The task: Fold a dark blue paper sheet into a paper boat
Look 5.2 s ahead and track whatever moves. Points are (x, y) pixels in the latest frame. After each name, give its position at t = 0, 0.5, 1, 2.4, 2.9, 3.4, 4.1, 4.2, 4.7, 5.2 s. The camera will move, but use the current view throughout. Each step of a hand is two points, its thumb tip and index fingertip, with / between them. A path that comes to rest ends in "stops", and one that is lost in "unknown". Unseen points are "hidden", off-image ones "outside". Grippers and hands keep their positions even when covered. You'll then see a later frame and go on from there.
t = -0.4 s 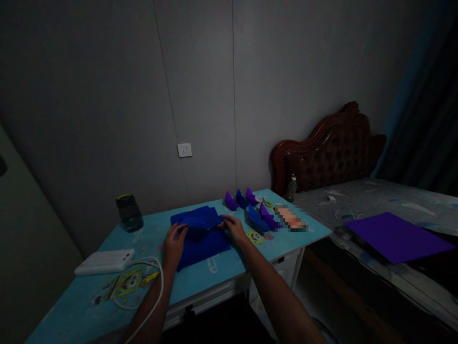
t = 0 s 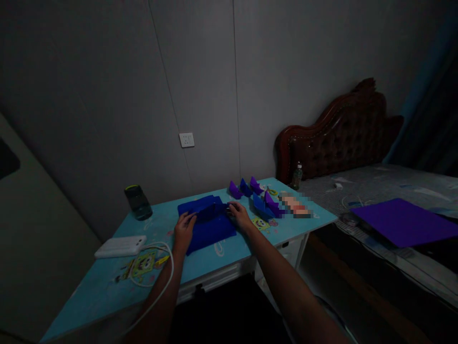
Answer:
dark blue origami paper: (209, 211) (208, 209) (208, 209) (208, 195) (208, 205) (211, 207) (209, 206) (210, 205) (209, 208) (209, 211)
left hand: (195, 216)/(196, 214) (193, 214)/(192, 212) (192, 214)/(190, 212) (201, 205)/(202, 201) (200, 209)/(201, 210) (200, 211)/(202, 209) (200, 209)/(199, 206) (199, 209)/(198, 204) (207, 219)/(210, 221) (207, 212)/(207, 213)
right hand: (229, 205)/(227, 202) (228, 205)/(227, 203) (228, 205)/(228, 202) (213, 200)/(213, 202) (215, 212)/(213, 201) (218, 198)/(218, 199) (212, 202)/(210, 204) (211, 203)/(209, 206) (211, 206)/(214, 205) (210, 208)/(218, 212)

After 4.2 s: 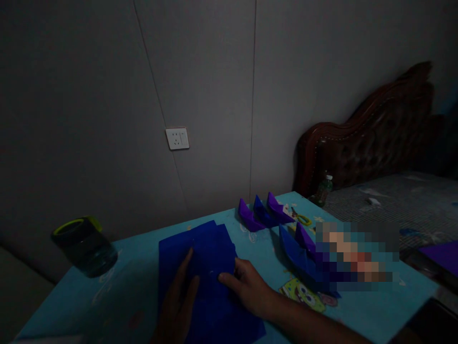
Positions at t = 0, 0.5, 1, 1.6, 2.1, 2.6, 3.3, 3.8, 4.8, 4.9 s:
dark blue origami paper: (213, 266) (212, 272) (211, 281) (199, 311) (210, 275) (209, 273) (211, 287) (211, 296) (211, 266) (210, 265)
left hand: (193, 273)/(191, 253) (209, 298)/(214, 296) (207, 285)/(207, 279) (184, 270)/(192, 286) (206, 282)/(201, 275) (215, 298)/(199, 254) (213, 292)/(213, 298) (215, 299)/(206, 282) unknown
right hand: (218, 276)/(212, 275) (217, 279)/(222, 268) (214, 283)/(229, 285) (207, 297)/(214, 308) (219, 271)/(226, 280) (218, 273)/(224, 280) (215, 285)/(211, 279) (215, 287)/(216, 291) (237, 241)/(235, 240) (230, 253)/(226, 245)

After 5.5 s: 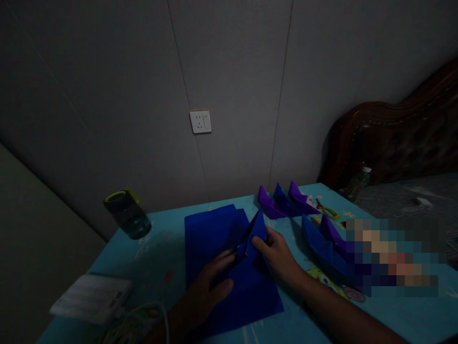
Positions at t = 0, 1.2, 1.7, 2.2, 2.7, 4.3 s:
dark blue origami paper: (247, 245) (244, 261) (246, 263) (248, 268) (230, 254) (233, 244)
left hand: (228, 278)/(233, 256) (248, 280)/(250, 289) (248, 282)/(246, 294) (248, 283)/(244, 292) (237, 262)/(237, 250) (214, 249)/(220, 241)
right hand: (251, 237)/(247, 231) (251, 243)/(238, 260) (253, 239)/(243, 252) (257, 232)/(246, 236) (237, 259)/(232, 242) (253, 274)/(248, 272)

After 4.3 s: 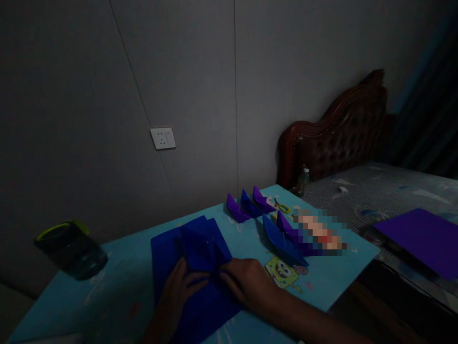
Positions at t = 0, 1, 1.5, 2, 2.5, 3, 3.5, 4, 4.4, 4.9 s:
dark blue origami paper: (204, 254) (260, 244) stops
dark blue origami paper: (200, 301) (200, 301) (174, 281) (166, 281) (162, 283) (170, 281) (158, 273) (168, 271) (159, 277) (170, 286)
left hand: (184, 264)/(191, 255) (165, 264)/(160, 258) (172, 257)/(164, 242) (162, 258)/(165, 248) (160, 263)/(166, 262) (173, 267)/(170, 250) (165, 260)/(169, 251) (185, 278)/(192, 259) (182, 276)/(185, 258) (184, 282)/(195, 270)
right hand: (222, 277)/(218, 277) (241, 313)/(232, 310) (212, 255)/(208, 253) (217, 242)/(220, 223) (219, 242)/(222, 242) (222, 240)/(220, 242) (211, 243)/(210, 236) (212, 246)/(211, 231) (211, 263)/(197, 260) (205, 289)/(198, 272)

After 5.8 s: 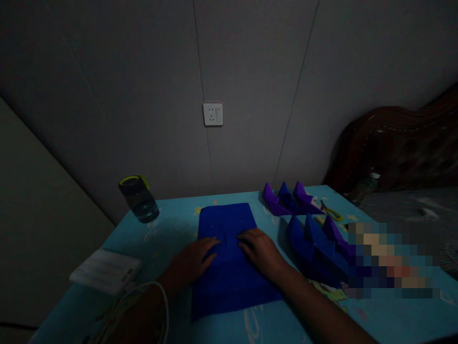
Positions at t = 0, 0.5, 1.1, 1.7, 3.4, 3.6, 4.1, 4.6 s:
dark blue origami paper: (228, 248) (231, 241) (231, 238) (232, 224) (228, 225) (227, 225) (227, 223) (230, 217)
left hand: (214, 255)/(221, 243) (218, 254)/(222, 236) (218, 242)/(214, 226) (208, 231)/(200, 223) unknown
right hand: (239, 244)/(235, 239) (244, 246)/(244, 234) (249, 232)/(246, 224) (259, 220)/(255, 224) (255, 224)/(253, 222) (255, 224)/(250, 222) (256, 222)/(251, 220) (256, 222)/(252, 219)

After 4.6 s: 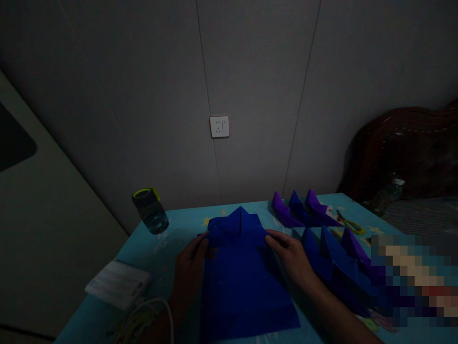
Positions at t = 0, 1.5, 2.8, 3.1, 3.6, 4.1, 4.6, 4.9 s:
dark blue origami paper: (238, 230) (241, 233) (233, 255) (237, 257) (238, 256) (246, 264) (245, 268) (239, 258)
left hand: (207, 239)/(208, 235) (226, 261)/(231, 249) (221, 251)/(221, 238) (224, 254)/(224, 241) (223, 256)/(228, 245) (228, 259)/(229, 237) (239, 280)/(240, 247) (233, 262)/(230, 238)
right hand: (265, 236)/(261, 232) (255, 248)/(250, 242) (249, 273)/(251, 235) (252, 276)/(243, 253) (257, 263)/(247, 257) (258, 247)/(259, 237) (255, 250)/(258, 241) (251, 255)/(250, 245)

